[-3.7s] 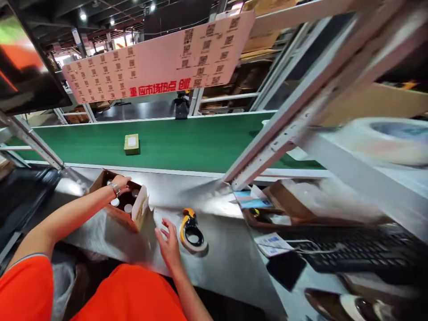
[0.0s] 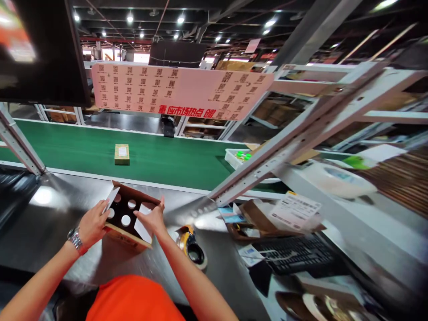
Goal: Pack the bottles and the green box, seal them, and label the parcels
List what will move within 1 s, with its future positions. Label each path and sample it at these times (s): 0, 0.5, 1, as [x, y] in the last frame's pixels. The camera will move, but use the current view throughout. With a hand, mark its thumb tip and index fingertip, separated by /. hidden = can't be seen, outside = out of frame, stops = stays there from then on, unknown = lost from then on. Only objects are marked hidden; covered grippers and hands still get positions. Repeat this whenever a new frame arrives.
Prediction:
left hand: [105, 223]/[111, 211] [112, 213]/[101, 192] [114, 215]/[107, 196]
right hand: [137, 211]/[161, 196] [159, 215]/[157, 208] [157, 213]/[154, 208]

